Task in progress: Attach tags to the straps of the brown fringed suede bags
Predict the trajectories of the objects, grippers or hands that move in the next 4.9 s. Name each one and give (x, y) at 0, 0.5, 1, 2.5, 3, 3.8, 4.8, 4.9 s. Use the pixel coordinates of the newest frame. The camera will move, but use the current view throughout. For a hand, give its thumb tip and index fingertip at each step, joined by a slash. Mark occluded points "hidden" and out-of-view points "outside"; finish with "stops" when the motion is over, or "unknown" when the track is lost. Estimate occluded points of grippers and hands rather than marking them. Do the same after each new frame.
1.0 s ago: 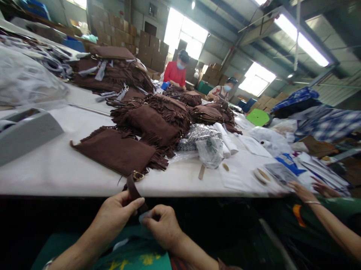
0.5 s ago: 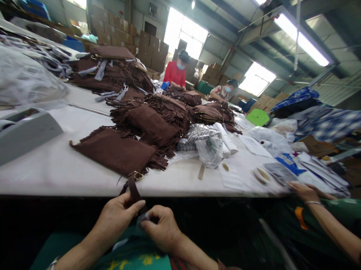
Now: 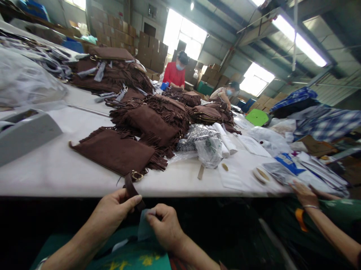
translucent plastic strap sleeve: (145, 224) (147, 223) (148, 211) (143, 219) stops
left hand: (145, 194)/(140, 199) (149, 202)/(145, 204) (149, 212)/(148, 209) (140, 193)/(140, 192) (141, 196)/(140, 192) (140, 195)/(138, 194) (143, 203)/(141, 203) (144, 205)/(144, 204)
right hand: (149, 216)/(147, 223) (149, 217)/(148, 218) (149, 210)/(153, 211) (148, 215)/(146, 217) (146, 217)/(145, 218) (144, 215)/(146, 216) (139, 216)/(140, 211) (138, 217)/(139, 211)

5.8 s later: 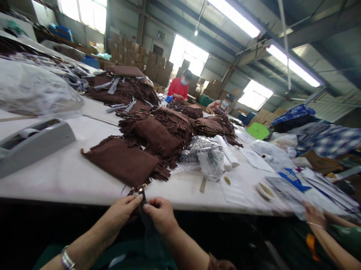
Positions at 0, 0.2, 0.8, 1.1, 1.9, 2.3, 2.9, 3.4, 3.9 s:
translucent plastic strap sleeve: (149, 231) (147, 226) (152, 226) (152, 227) (149, 221) (152, 218) (155, 219) (154, 217) (138, 224)
left hand: (146, 195)/(146, 201) (141, 188)/(142, 194) (149, 207)/(148, 215) (153, 215)/(145, 224) (149, 208)/(145, 215) (147, 201)/(146, 208) (147, 199)/(145, 202) (145, 195)/(148, 197) (143, 205)/(144, 206)
right hand: (142, 206)/(144, 209) (141, 208)/(145, 211) (145, 202)/(149, 205) (148, 206)/(151, 213) (149, 196)/(151, 207) (147, 189)/(148, 200) unknown

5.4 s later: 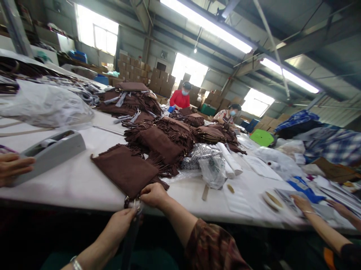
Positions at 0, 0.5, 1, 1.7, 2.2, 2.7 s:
brown fringed suede bag with wrist strap: (127, 170) (126, 171) (126, 172) (125, 173) (121, 164) (120, 164)
translucent plastic strap sleeve: (133, 231) (132, 231) (129, 232) (129, 236) (107, 221) (109, 222)
left hand: (142, 205)/(142, 216) (143, 208)/(141, 218) (139, 205)/(139, 213) (139, 214)/(137, 217) (122, 192)/(122, 193) (122, 199)/(122, 202)
right hand: (142, 198)/(139, 196) (137, 200)/(136, 200) (138, 202)/(135, 203) (139, 201)/(137, 201) (143, 194)/(140, 195) (127, 194)/(127, 202)

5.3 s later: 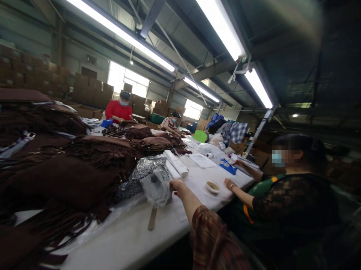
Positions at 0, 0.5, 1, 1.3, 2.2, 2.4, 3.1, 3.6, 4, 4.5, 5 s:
right hand: (169, 178)/(170, 180) (172, 192)/(173, 194) (172, 205)/(170, 213) outside outside outside outside outside outside outside outside

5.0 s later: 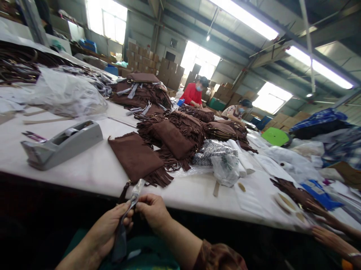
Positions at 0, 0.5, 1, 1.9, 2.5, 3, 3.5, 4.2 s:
translucent plastic strap sleeve: (124, 219) (126, 217) (128, 219) (131, 220) (138, 221) (139, 219) (140, 217) (142, 222)
left hand: (132, 205)/(133, 205) (134, 204)/(132, 206) (134, 207)/(133, 207) (142, 207)/(139, 213) (146, 204)/(145, 215) (149, 203)/(148, 208) (150, 202)/(149, 207) (150, 195)/(151, 198)
right hand: (136, 206)/(134, 205) (138, 201)/(141, 205) (137, 205)/(137, 208) (142, 210)/(142, 210) (134, 233)/(133, 234) (132, 228)/(137, 233) (133, 231)/(138, 234) (137, 240)/(140, 241)

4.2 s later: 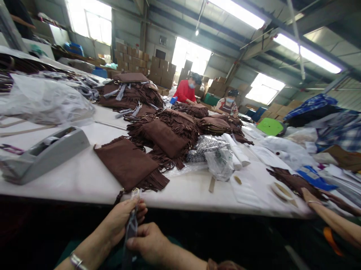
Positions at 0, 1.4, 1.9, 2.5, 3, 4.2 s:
translucent plastic strap sleeve: (131, 228) (127, 232) (128, 231) (133, 215) (132, 218) hidden
left hand: (141, 199)/(142, 202) (136, 213)/(136, 218) (129, 208)/(137, 213) (141, 209)/(139, 216) (112, 206)/(112, 205) unknown
right hand: (127, 248)/(130, 249) (119, 248)/(124, 252) (122, 243)/(126, 248) (118, 241)/(128, 243) (154, 206)/(154, 214) (121, 222)/(115, 231)

